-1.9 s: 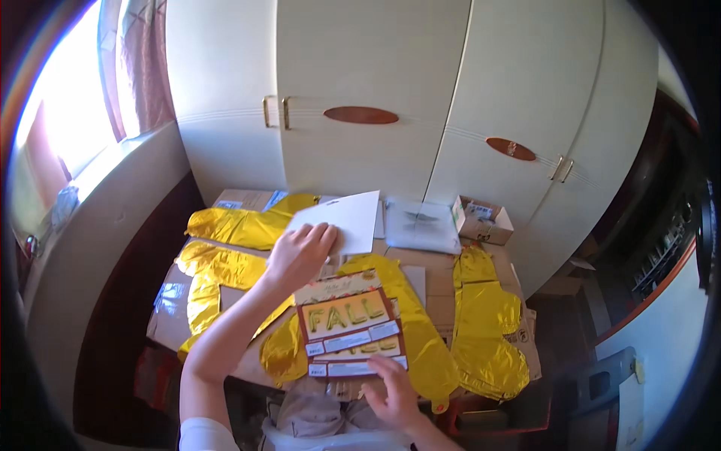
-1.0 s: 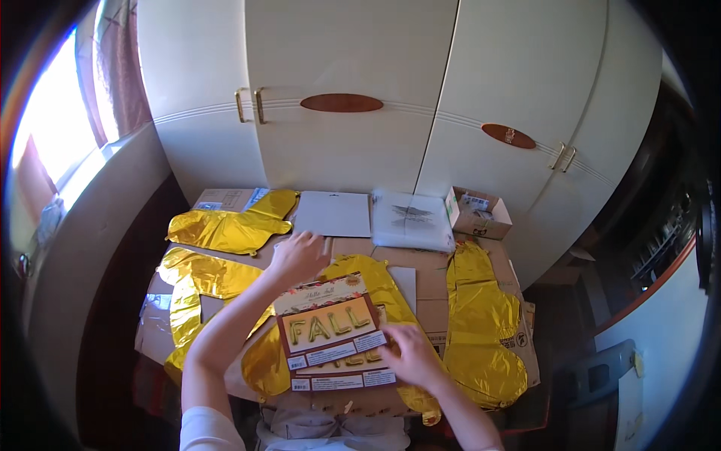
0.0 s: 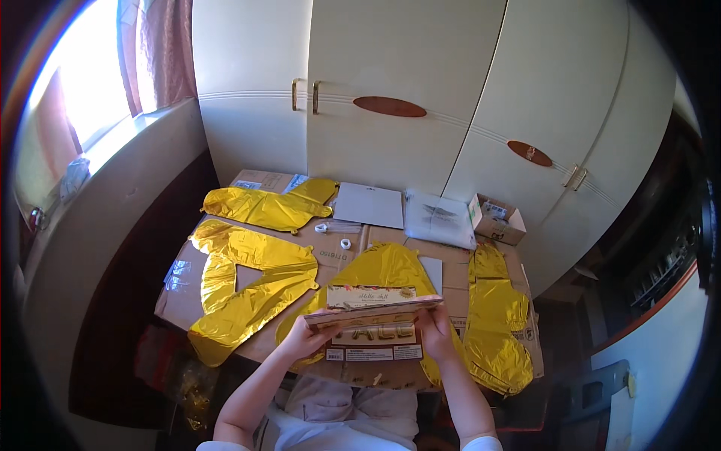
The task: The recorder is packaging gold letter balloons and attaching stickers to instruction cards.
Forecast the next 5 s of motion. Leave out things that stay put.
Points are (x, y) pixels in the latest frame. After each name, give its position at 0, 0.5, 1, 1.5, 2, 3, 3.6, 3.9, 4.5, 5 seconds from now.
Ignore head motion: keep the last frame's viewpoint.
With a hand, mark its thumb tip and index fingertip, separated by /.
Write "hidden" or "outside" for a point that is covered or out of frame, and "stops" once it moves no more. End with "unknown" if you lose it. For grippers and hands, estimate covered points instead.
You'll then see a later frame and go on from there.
FALL instruction cards with white backs: (373, 315) (358, 374) (350, 386) (357, 387) (356, 389) (366, 390) (365, 382) (345, 382) (321, 386) (290, 358)
thin white paper strip: hidden hidden hidden hidden hidden hidden (258, 442) (221, 428) hidden hidden
left hand: (337, 331)/(339, 319) (333, 387)/(334, 379) (331, 396)/(339, 385) (330, 396)/(336, 387) (328, 397)/(336, 388) (326, 400)/(329, 391) (326, 398)/(330, 389) (317, 399)/(321, 384) (300, 396)/(303, 382) (261, 378)/(250, 360)
right hand: (420, 313)/(419, 304) (378, 366)/(366, 354) (374, 374)/(377, 369) (384, 374)/(388, 371) (385, 380)/(382, 370) (398, 349)/(402, 346) (289, 442)/(275, 433) (257, 436)/(238, 423) (333, 403)/(324, 396) (294, 419)/(290, 408)

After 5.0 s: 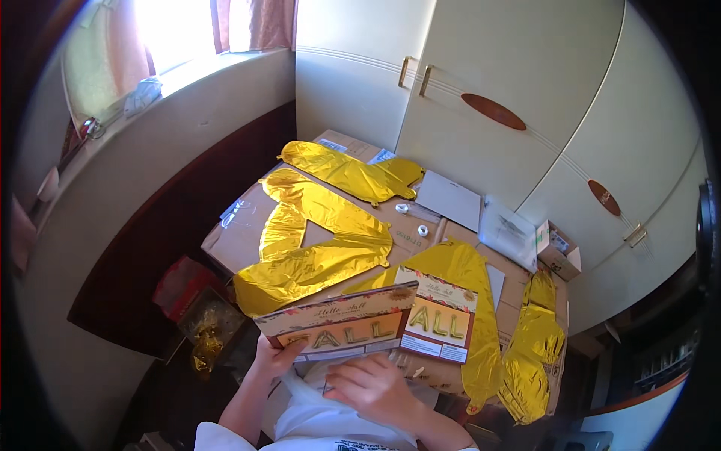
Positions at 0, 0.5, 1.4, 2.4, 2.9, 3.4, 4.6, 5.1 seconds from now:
FALL instruction cards with white backs: (344, 329) (355, 355) (358, 355) (359, 339) (356, 336) (408, 326) (389, 365) (386, 378)
left hand: (305, 342)/(300, 320) (320, 366)/(330, 351) (320, 369)/(327, 354) (323, 355)/(327, 352) (317, 354)/(321, 347) (363, 330)/(368, 321) (362, 363)/(367, 355) (351, 374)/(353, 365)
right hand: (333, 393)/(335, 381) (379, 347)/(382, 340) (387, 354)/(389, 346) (404, 356)/(407, 354) (414, 342)/(421, 345) (444, 329)/(456, 301) (419, 335)/(420, 324) (415, 356)/(411, 344)

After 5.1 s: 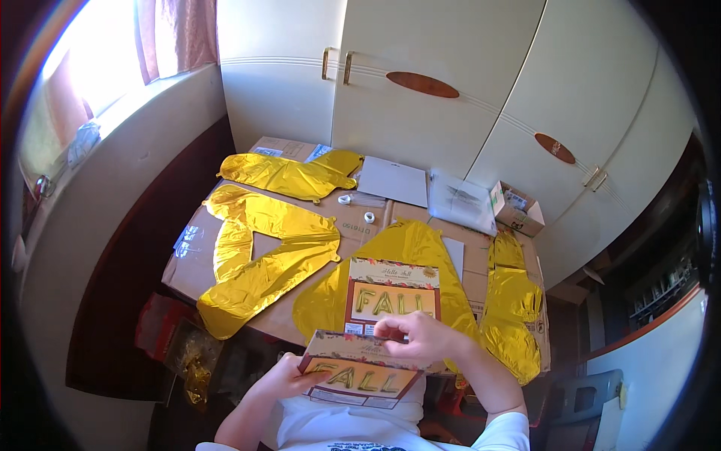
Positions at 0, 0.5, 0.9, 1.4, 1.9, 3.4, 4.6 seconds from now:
FALL instruction cards with white backs: (363, 373) (367, 388) (367, 392) (355, 373) (296, 354) (284, 360) (288, 357)
left hand: (328, 375)/(329, 365) (326, 383)/(332, 373) (325, 385)/(335, 368) (315, 386)/(320, 369) (268, 367)/(279, 367) (262, 372)/(273, 372) (264, 369)/(279, 371)
right hand: (384, 346)/(377, 335) (390, 355)/(375, 356) (375, 361)/(360, 360) (362, 328)/(357, 339) (402, 289)/(399, 305) (346, 383)/(341, 377) (354, 393)/(344, 390)

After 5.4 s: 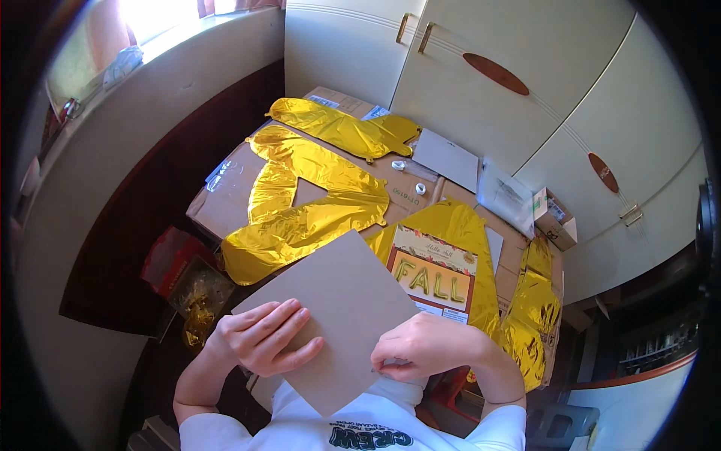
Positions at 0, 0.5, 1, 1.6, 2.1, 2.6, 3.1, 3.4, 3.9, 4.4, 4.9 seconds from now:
FALL instruction cards with white backs: (333, 321) (328, 315) (262, 286) (149, 291) (303, 272) (428, 222) (455, 148) (449, 156) stops
left hand: (302, 332)/(320, 337) (299, 334)/(314, 336) (229, 300)/(233, 295) (145, 334)/(136, 325) (268, 295)/(264, 272) (404, 263)/(417, 239) (326, 281)/(335, 270) (290, 280)/(299, 271) (302, 278)/(309, 274) (387, 177)/(390, 172) (416, 169)/(416, 163)
right hand: (390, 369)/(387, 365) (387, 365)/(386, 360) (395, 349)/(397, 348) (213, 295)/(220, 306) (386, 348)/(403, 324) (439, 276)/(443, 257) (455, 158)/(454, 157) (450, 161)/(447, 163) (443, 176)/(440, 163) (447, 175)/(446, 171) (447, 174)/(449, 171)

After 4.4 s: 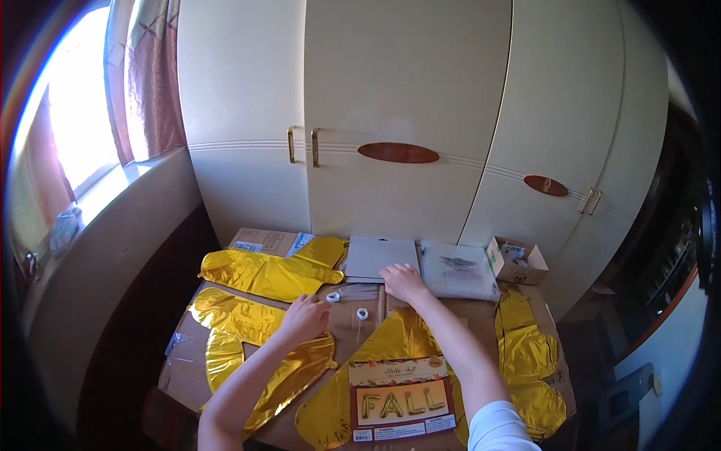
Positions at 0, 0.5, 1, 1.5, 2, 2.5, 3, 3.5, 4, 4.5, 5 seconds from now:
FALL instruction cards with white backs: (401, 399) (401, 399) (401, 399) (401, 399) (404, 401) (405, 401) (411, 409) (408, 415) (396, 429) stops
left hand: (326, 314)/(327, 307) (355, 289)/(353, 281) (353, 297)/(352, 287) (343, 407)/(339, 385) (350, 403)/(350, 383) (352, 404)/(350, 381) (360, 418)/(363, 397) (366, 427)/(371, 418) stops
right hand: (389, 280)/(386, 276) (389, 279)/(390, 274) (392, 297)/(389, 289) (450, 384)/(452, 362) (444, 387)/(448, 360) (453, 382)/(454, 357) (462, 393)/(462, 377) (432, 435)/(434, 433) (404, 429)/(409, 426) (418, 426)/(427, 423) (414, 434)/(415, 426)

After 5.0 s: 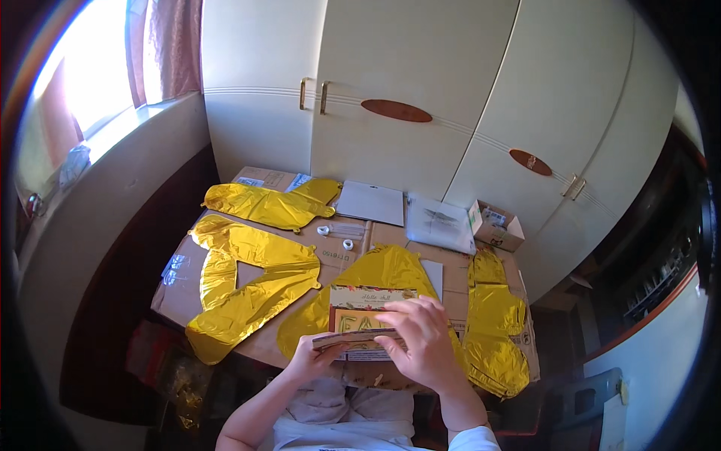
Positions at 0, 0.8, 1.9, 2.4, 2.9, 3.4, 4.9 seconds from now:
FALL instruction cards with white backs: (371, 336) (365, 336) (362, 335) (363, 342) (350, 341) (350, 341) (347, 360)
left hand: (343, 346)/(347, 338) (345, 345)/(350, 337) (347, 344)/(352, 334) (343, 361)/(346, 342) (331, 362)/(338, 348) (330, 361)/(336, 348) (311, 375)/(320, 360)
right hand: (384, 336)/(385, 323) (349, 332)/(352, 321) (360, 333)/(348, 328) (373, 360)/(371, 352) (386, 384)/(383, 378) (386, 374)/(387, 370) (370, 391)/(373, 376)

